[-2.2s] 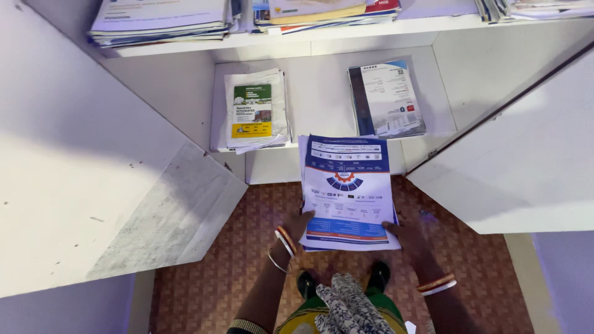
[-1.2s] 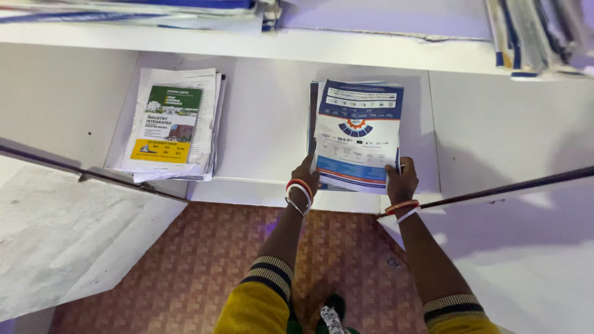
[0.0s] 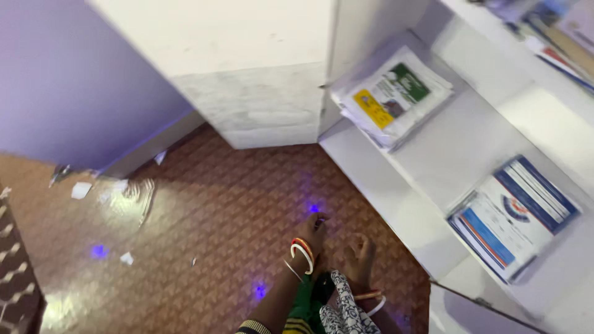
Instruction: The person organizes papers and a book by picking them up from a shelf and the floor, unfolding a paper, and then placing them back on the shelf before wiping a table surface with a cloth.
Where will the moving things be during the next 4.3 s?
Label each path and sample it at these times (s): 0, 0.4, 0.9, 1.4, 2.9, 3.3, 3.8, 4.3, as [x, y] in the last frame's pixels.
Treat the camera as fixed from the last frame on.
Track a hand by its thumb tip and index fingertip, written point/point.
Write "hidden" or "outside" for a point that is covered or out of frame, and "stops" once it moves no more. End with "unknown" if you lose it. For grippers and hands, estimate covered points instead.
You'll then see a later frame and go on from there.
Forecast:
left hand: [328, 224]/[330, 216] [216, 283]/[216, 277] outside [64, 317]/[62, 312] outside outside outside outside
right hand: [347, 245]/[358, 234] [231, 266]/[229, 253] [155, 282]/[150, 276] [74, 252]/[71, 251] outside outside outside outside

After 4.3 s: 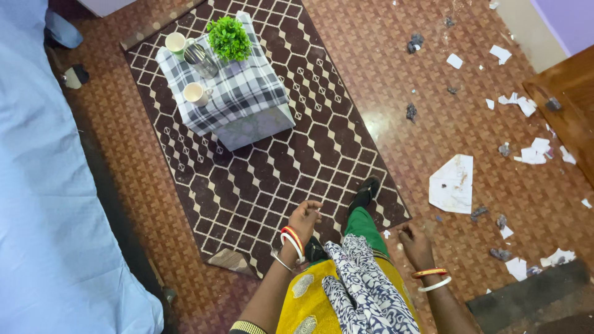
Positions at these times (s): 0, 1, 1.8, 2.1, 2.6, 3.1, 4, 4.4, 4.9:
left hand: [317, 211]/[321, 205] [334, 65]/[335, 62] outside outside outside outside outside outside outside
right hand: [400, 231]/[400, 228] [428, 35]/[424, 35] outside outside outside outside outside outside outside

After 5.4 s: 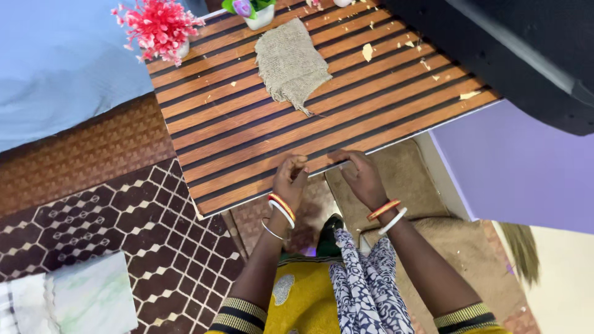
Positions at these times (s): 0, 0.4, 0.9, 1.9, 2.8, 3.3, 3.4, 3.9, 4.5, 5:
beige burlap cloth: [291, 63] [292, 59] [300, 100] [371, 81] [295, 158] [278, 106] [240, 121] [308, 112] [254, 157] [274, 138]
left hand: [307, 168]/[305, 161] [290, 158]/[284, 148] [281, 148]/[271, 134] [258, 181]/[252, 162] [273, 177]/[266, 156] [231, 180]/[217, 160] [222, 179]/[206, 161] [233, 169]/[221, 156] [210, 171]/[198, 164] [226, 158]/[212, 148]
right hand: [340, 168]/[340, 157] [296, 110]/[292, 81] [313, 143]/[307, 131] [347, 103]/[361, 84] [286, 186]/[282, 169] [247, 122]/[257, 96] [223, 148]/[221, 120] [279, 133]/[286, 109] [256, 190]/[239, 173] [254, 180]/[246, 144]

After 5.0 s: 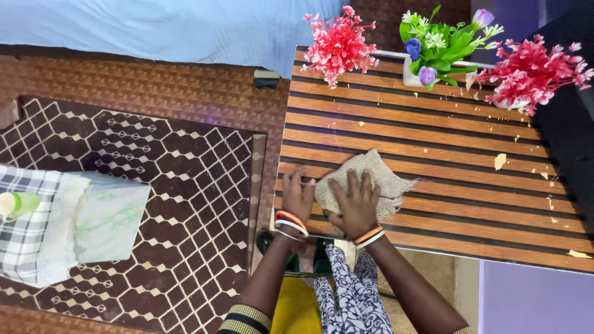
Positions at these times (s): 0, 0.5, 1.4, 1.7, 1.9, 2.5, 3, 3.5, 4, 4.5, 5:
beige burlap cloth: [364, 186] [304, 116] [215, 36] outside outside outside outside outside outside outside outside
left hand: [316, 182]/[307, 166] [238, 157]/[238, 144] [201, 23]/[208, 25] outside outside outside outside outside outside outside outside
right hand: [325, 213]/[335, 176] [277, 131]/[279, 114] [241, 30]/[237, 25] outside outside outside outside outside outside outside outside

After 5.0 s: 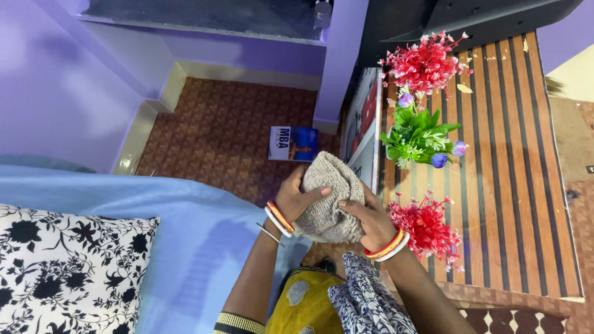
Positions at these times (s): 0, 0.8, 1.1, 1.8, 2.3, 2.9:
beige burlap cloth: [330, 198] [403, 310] [493, 315] [504, 233] [483, 231] [476, 237]
left hand: [328, 190]/[321, 167] [376, 318]/[390, 281] [465, 316]/[463, 278] [492, 268]/[496, 240] [480, 267]/[480, 241] [462, 275]/[463, 246]
right hand: [342, 205]/[337, 182] [428, 322]/[441, 296] [517, 314]/[532, 300] [492, 261]/[502, 235] [479, 264]/[481, 238] [453, 261]/[457, 239]

